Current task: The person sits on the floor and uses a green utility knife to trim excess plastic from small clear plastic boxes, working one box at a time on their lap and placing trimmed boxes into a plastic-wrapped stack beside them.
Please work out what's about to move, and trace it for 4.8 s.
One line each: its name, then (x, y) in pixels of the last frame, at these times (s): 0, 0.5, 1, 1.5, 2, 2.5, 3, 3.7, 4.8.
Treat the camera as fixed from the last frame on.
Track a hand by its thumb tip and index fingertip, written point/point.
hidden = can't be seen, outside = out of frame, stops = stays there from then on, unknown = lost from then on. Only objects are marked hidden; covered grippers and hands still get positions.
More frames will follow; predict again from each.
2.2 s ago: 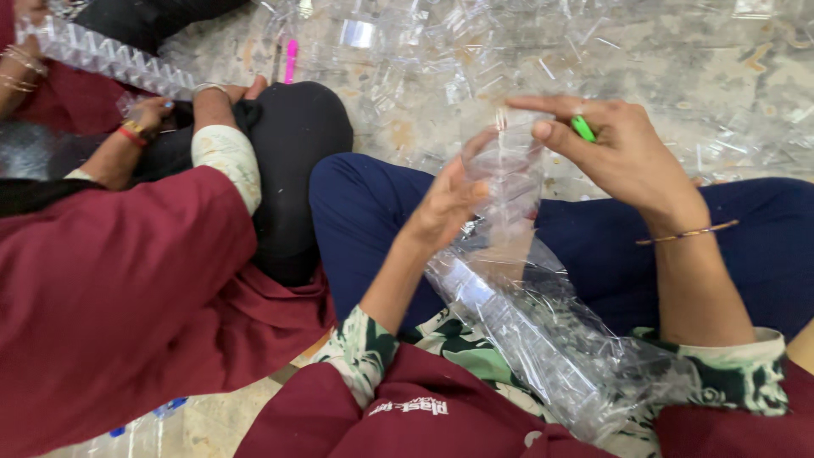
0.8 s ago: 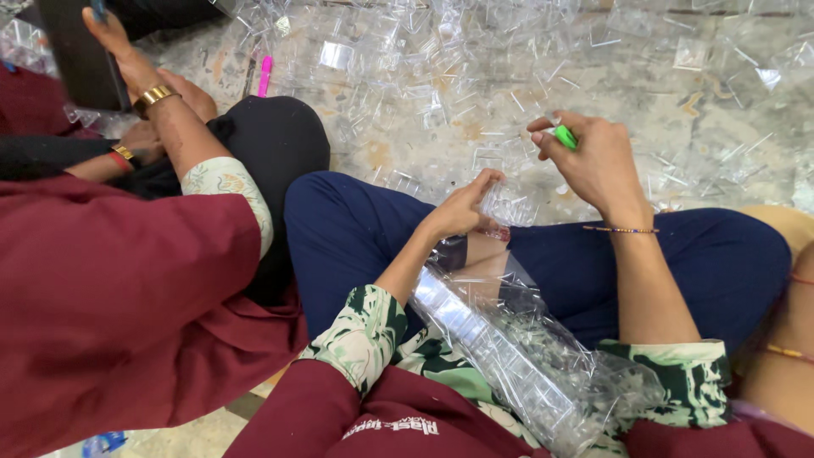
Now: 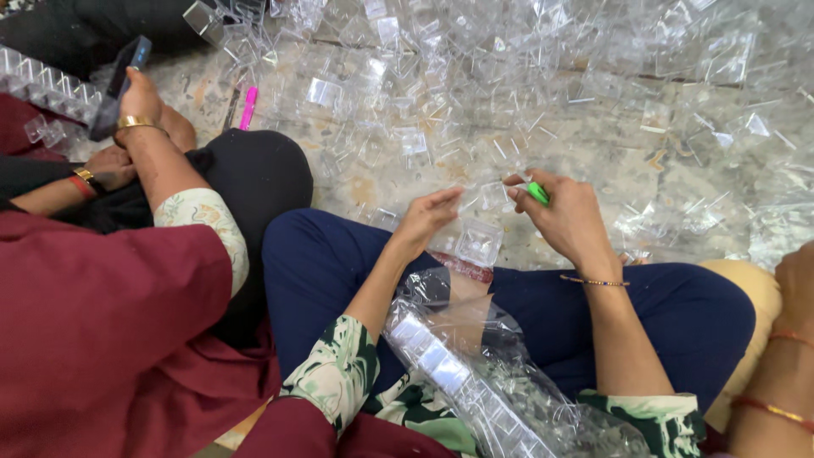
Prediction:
green utility knife: (538, 193) (525, 193) (516, 211) (558, 186) (516, 221) (516, 217) (547, 211) (518, 235) (536, 228)
small clear plastic box: (483, 198) (439, 187) (454, 206) (470, 224) (459, 226) (469, 223) (449, 241) (451, 247) (492, 216)
left hand: (450, 216)/(457, 191) (444, 192)/(433, 164) (446, 187)/(453, 168) (460, 203)/(472, 192) (434, 201)/(446, 193) (457, 209)/(448, 176) (433, 201)/(439, 190) (455, 219)/(474, 210) (456, 217)/(468, 194)
right hand: (514, 192)/(511, 181) (484, 195)/(488, 161) (476, 208)/(474, 187) (526, 175)/(532, 166) (476, 227)/(477, 229) (467, 236)/(477, 222) (504, 195)/(492, 194) (475, 243)/(473, 247) (495, 203)/(494, 217)

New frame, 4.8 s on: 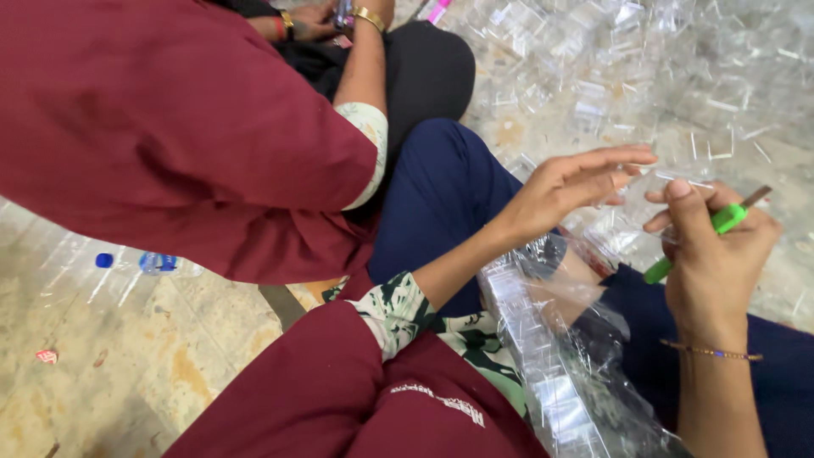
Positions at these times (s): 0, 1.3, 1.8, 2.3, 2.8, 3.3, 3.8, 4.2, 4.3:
green utility knife: (712, 229) hidden (668, 222) (663, 234) stops
small clear plastic box: (661, 197) (592, 198) (598, 228) (582, 243) (579, 247) stops
left hand: (618, 182)/(643, 165) (564, 166)/(603, 153) (562, 196)/(610, 193) (568, 195)/(588, 207) (574, 200)/(589, 216) (586, 200)/(594, 210) (583, 200)/(584, 212) (588, 200)/(608, 210) (588, 201)/(608, 211)
right hand: (677, 183)/(663, 199) (689, 183)/(650, 186) (652, 210)/(661, 199) (626, 230)/(635, 211) (628, 236)/(637, 213) (631, 237)/(637, 214) (626, 239)/(633, 206) stops

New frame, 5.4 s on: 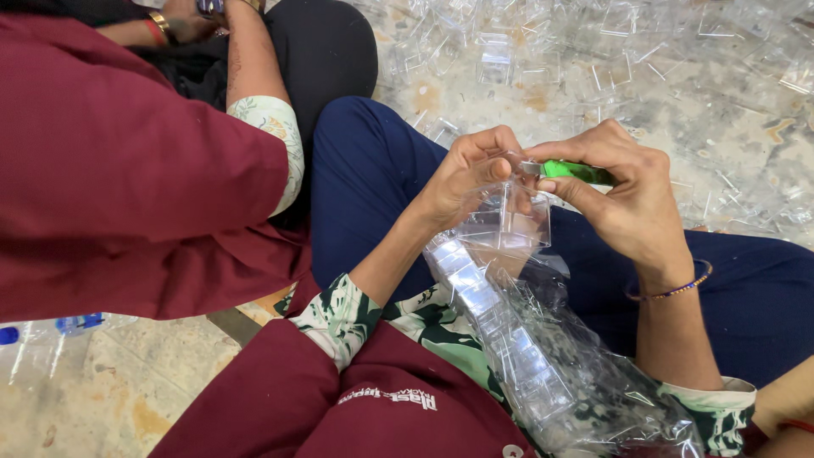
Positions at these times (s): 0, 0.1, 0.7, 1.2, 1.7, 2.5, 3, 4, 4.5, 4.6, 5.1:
green utility knife: (572, 170) (572, 165) (599, 171) (595, 167) (592, 167) (591, 173) (590, 177) (608, 170) (617, 167) (601, 150) (571, 136)
small clear plastic box: (509, 207) (511, 214) (526, 213) (520, 204) (522, 203) (512, 212) (511, 215) (505, 217) (536, 252) (534, 242) (534, 222)
left hand: (505, 168)/(515, 170) (511, 180)/(516, 176) (533, 181)/(527, 177) (526, 174)/(523, 172) (521, 161)/(522, 169) (509, 160)/(509, 175) (514, 166)/(514, 181) (521, 179)/(519, 185) (564, 219)/(575, 218) (555, 207)/(563, 212) (536, 178)/(559, 173)
right hand: (545, 185)/(538, 148) (544, 178)/(541, 143) (548, 171)/(548, 166) (548, 162)/(543, 157) (547, 155)/(550, 154) (565, 156)/(545, 122) (552, 180)/(554, 163) (561, 157)/(555, 134) (624, 127)/(588, 111) (605, 137)/(556, 106) (562, 150)/(555, 105)

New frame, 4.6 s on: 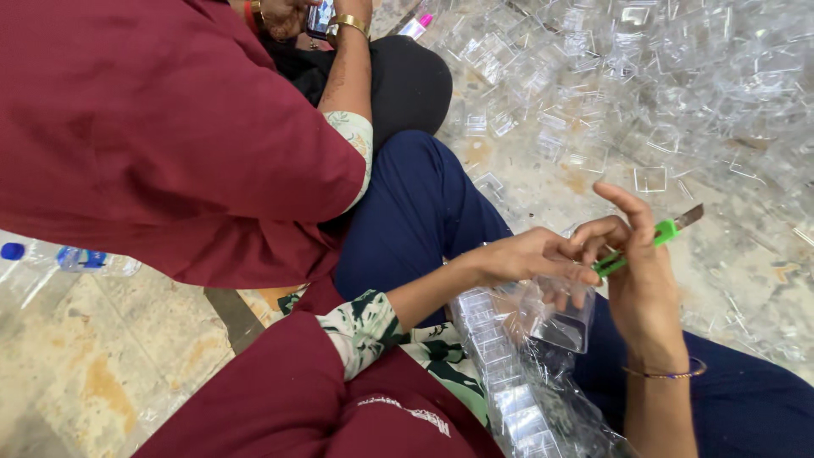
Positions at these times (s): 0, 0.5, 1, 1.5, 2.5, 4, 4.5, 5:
green utility knife: (646, 242) (619, 223) (603, 246) (603, 245) (604, 258) (639, 269) (635, 253) (625, 244)
small clear plastic box: (556, 309) (562, 290) (538, 253) (539, 256) (537, 271) (532, 287) (548, 289) (553, 245)
left hand: (586, 282)/(588, 289) (577, 250)/(594, 252) (533, 204)/(540, 212) (540, 215)/(546, 223) (540, 226)/(545, 231) (549, 254)/(542, 261) (562, 250)/(559, 258) (542, 210)/(546, 208)
right hand: (656, 231)/(611, 193) (611, 232)/(609, 193) (590, 251)/(602, 234) (597, 245)/(613, 232) (595, 263)/(604, 248) (570, 262)/(580, 250) (578, 249)/(573, 247) (582, 240)/(578, 223)

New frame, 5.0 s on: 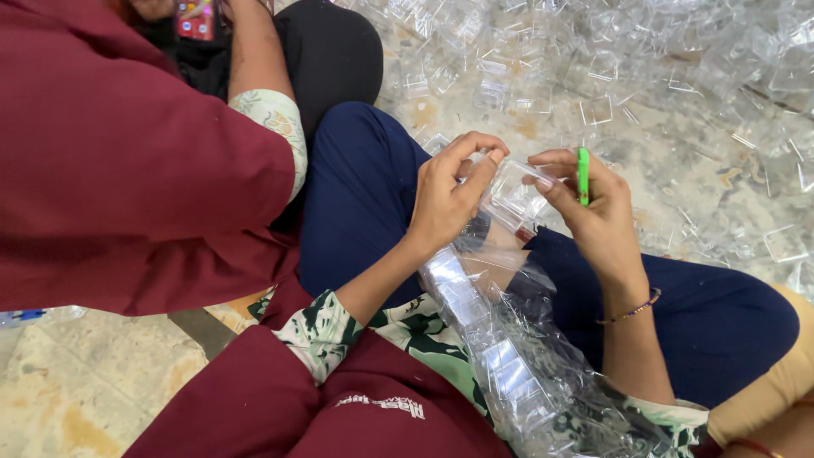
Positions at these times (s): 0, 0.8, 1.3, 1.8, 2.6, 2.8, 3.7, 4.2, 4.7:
green utility knife: (584, 176) (587, 151) (557, 180) (469, 236) (580, 182) (699, 171) (717, 119) (577, 133) (653, 102)
small clear plastic box: (515, 191) (484, 173) (469, 162) (463, 167) (516, 192) hidden hidden hidden hidden
left hand: (497, 157)/(502, 155) (472, 148)/(489, 148) (446, 133)/(471, 141) (451, 140)/(464, 144) (497, 167)/(506, 162) (506, 191)/(513, 144) (531, 183)/(550, 123) unknown
right hand: (542, 181)/(536, 164) (583, 165)/(560, 151) (555, 185)/(532, 181) (481, 239)/(469, 247) (539, 189)/(539, 181) (633, 167)/(637, 165) (680, 139)/(677, 128) (576, 171)/(579, 126) (612, 123)/(655, 72)

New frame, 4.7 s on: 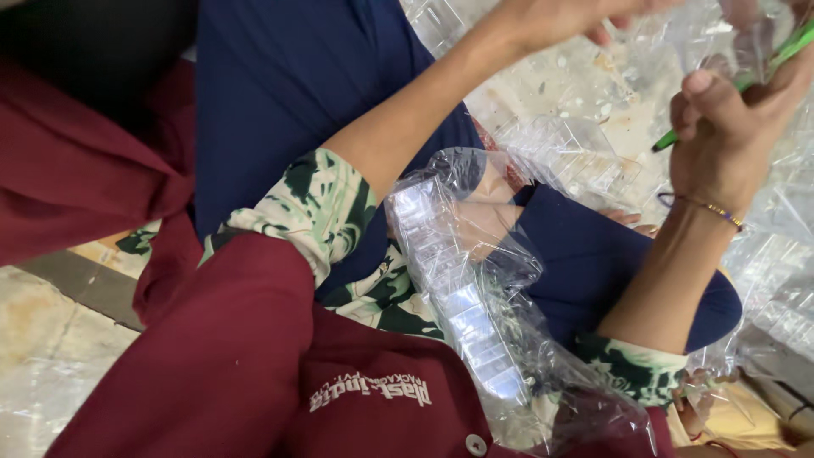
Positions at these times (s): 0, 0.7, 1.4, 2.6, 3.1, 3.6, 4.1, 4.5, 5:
green utility knife: (757, 74) (747, 76) (755, 72) (582, 144) (598, 133) (655, 86) (649, 74) (616, 99) (661, 102)
small clear plastic box: (719, 38) (683, 35) (664, 30) (602, 32) (601, 32) outside outside outside outside
left hand: (655, 10)/outside outside/(685, 3) outside outside/(650, 5) outside/(641, 7) outside outside outside outside
right hand: (693, 87)/(782, 19) (689, 85)/(802, 14) (634, 81)/(759, 20) (602, 133)/(582, 144) (604, 130)/(587, 142) (664, 85)/(625, 107) (653, 75)/(609, 108) (629, 92)/(594, 125) (662, 93)/(618, 124)

